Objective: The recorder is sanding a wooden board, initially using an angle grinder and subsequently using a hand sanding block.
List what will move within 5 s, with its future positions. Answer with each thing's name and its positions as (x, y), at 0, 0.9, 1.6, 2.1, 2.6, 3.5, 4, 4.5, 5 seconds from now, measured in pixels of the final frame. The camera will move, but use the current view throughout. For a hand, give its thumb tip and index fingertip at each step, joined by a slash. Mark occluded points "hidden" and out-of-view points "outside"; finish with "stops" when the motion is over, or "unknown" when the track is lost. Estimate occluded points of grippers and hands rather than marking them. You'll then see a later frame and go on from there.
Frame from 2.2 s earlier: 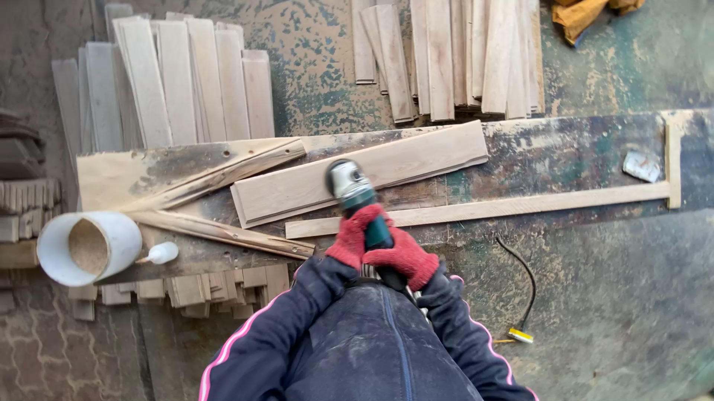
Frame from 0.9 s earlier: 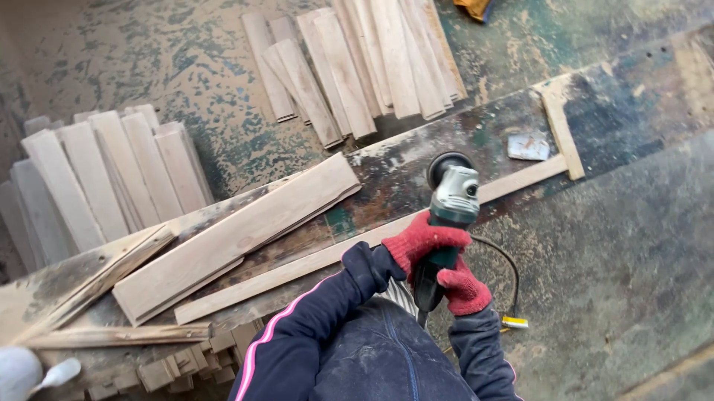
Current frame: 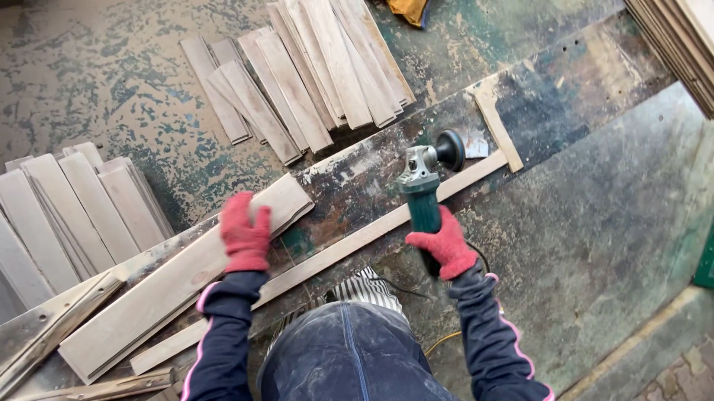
teal angle grinder with sanding disc: (423, 200) (498, 114) (378, 110) stops
stack of pale wide wooden boards: (187, 276) (238, 276) (264, 247) (234, 253) (201, 238) (178, 231) stops
small gray-white sanding block: (475, 147) (475, 147) hidden hidden hidden hidden (241, 230) (210, 241) (236, 225)
left hand: (267, 206)/(250, 191) (289, 222)/(272, 223) (231, 299)/(217, 304) (190, 282)/(138, 277) (179, 260)/(159, 239) (177, 259)/(160, 239) stops
right hand: (405, 238)/(423, 211) (463, 166)/(475, 137) (522, 130)/(522, 123) (465, 156)/(457, 146) (203, 283)/(200, 246) (233, 257)/(241, 222) (232, 268)/(229, 232) (207, 275)/(201, 240) (225, 259)/(225, 219)

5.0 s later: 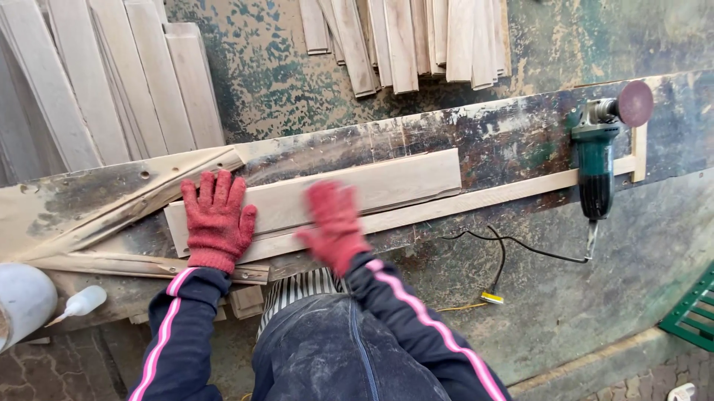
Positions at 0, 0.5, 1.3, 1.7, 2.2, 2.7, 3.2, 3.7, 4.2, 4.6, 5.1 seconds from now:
small gray-white sanding block: (325, 188) (317, 196) (435, 187) (419, 178) (417, 188) (428, 180) (455, 177) (454, 168) (411, 186) (429, 181) (450, 168)
right hand: (308, 224)/(324, 182) (311, 235)/(321, 194) (388, 221)/(407, 187) (383, 214)/(395, 180) (377, 224)/(392, 190) (389, 210)/(404, 179) (406, 199)/(431, 171) (423, 184)/(455, 166) (401, 194)/(425, 176) (410, 194)/(439, 177) (423, 183)/(452, 168)

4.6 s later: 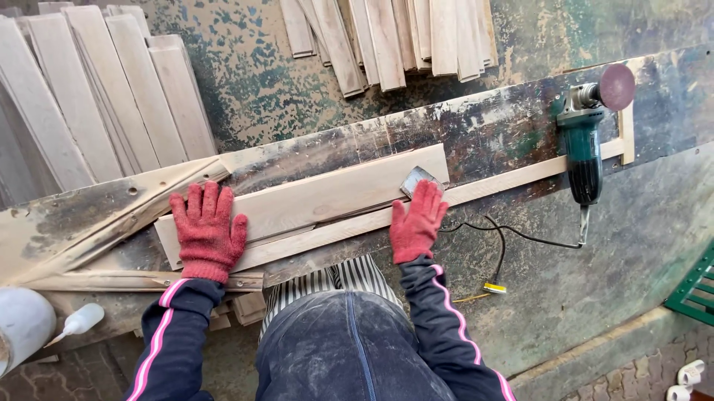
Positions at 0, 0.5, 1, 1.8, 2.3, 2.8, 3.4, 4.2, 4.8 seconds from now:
small gray-white sanding block: (421, 183) (441, 169) (429, 185) (426, 174) (461, 158) (332, 212) (346, 205) (438, 188) (438, 192)
right hand: (403, 196)/(431, 178) (415, 185)/(443, 168) (413, 193)/(440, 177) (413, 185)/(434, 168) (452, 178)/(463, 159) (324, 234)/(323, 210) (342, 216)/(343, 207) (419, 186)/(432, 180) (425, 190)/(434, 186)

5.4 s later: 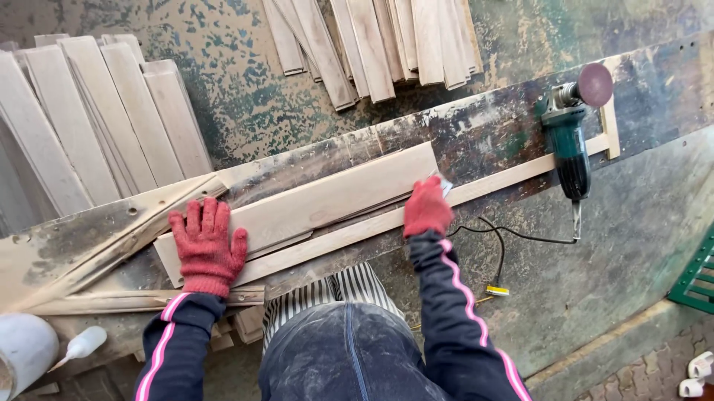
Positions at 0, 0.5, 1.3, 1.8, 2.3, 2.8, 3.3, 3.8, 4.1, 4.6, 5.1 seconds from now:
small gray-white sanding block: (442, 185) (450, 170) (360, 189) (287, 207) (265, 205) (362, 169) (342, 201) (282, 218) (287, 229) (311, 232) (283, 244)
left hand: (243, 229)/(225, 202) (244, 228)/(226, 203) (241, 231)/(223, 204) (243, 228)/(224, 203) (243, 228)/(225, 203) (243, 228)/(225, 202) (227, 245)/(206, 225) (219, 254)/(198, 230) (217, 262)/(196, 236) (218, 257)/(203, 235) (213, 260)/(200, 237)
right hand: (423, 180)/(433, 184) (432, 172)/(439, 178) (356, 199)/(355, 193) (282, 252)/(286, 210) (263, 249)/(264, 208) (336, 205)/(352, 171) (334, 248)/(329, 213) (304, 262)/(282, 229) (316, 273)/(290, 239) (341, 285)/(315, 245) (311, 293)/(283, 253)

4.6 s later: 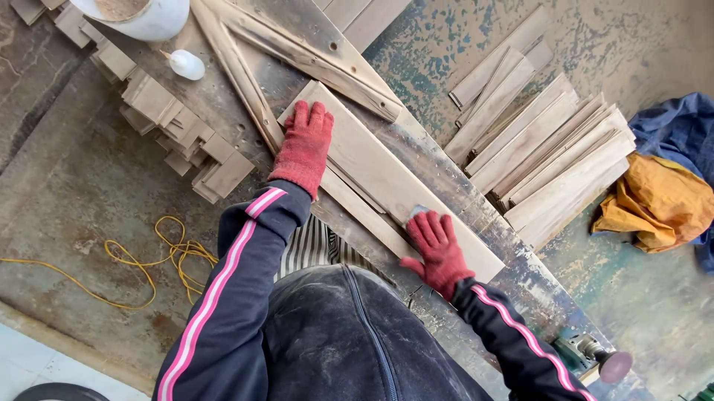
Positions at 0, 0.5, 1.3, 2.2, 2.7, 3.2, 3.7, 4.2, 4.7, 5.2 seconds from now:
small gray-white sanding block: (421, 214) (400, 198) (409, 194) (354, 133) (352, 133) (437, 198) (504, 253) (489, 211) (452, 182) (423, 192)
left hand: (316, 139)/(328, 114) (314, 136)/(327, 113) (319, 132)/(329, 114) (319, 131)/(332, 112) (323, 129)/(336, 112) (328, 132)/(342, 113) (331, 134)/(345, 120) (329, 134)/(343, 120) (333, 144)/(341, 118) (335, 140)/(339, 116)
right hand: (396, 267)/(407, 222) (375, 249)/(386, 202) (375, 243)/(394, 199) (328, 193)/(346, 147) (323, 191)/(344, 146) (396, 213)/(424, 191) (470, 240)/(498, 237) (452, 214)/(478, 202) (419, 199)/(443, 179) (391, 212)/(418, 190)

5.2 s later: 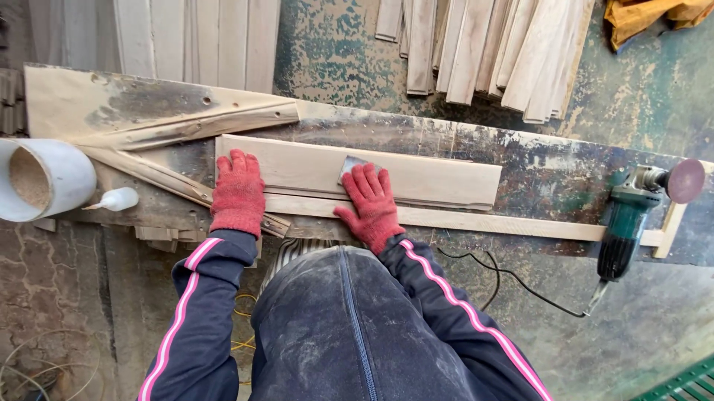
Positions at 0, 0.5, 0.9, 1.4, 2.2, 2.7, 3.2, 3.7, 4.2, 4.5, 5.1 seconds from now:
small gray-white sanding block: (356, 170) (346, 172) (449, 174) (468, 177) (378, 175) (384, 171) (406, 170) (459, 186) (452, 188) (426, 176) (410, 171)
right hand: (339, 207)/(349, 172) (333, 214)/(340, 184) (408, 202)/(424, 176) (430, 199)/(446, 179) (355, 210)/(365, 183) (359, 208)/(374, 181) (374, 206)/(391, 177) (421, 206)/(446, 185) (419, 209)/(442, 185) (383, 204)/(408, 178) (379, 209)/(399, 180)

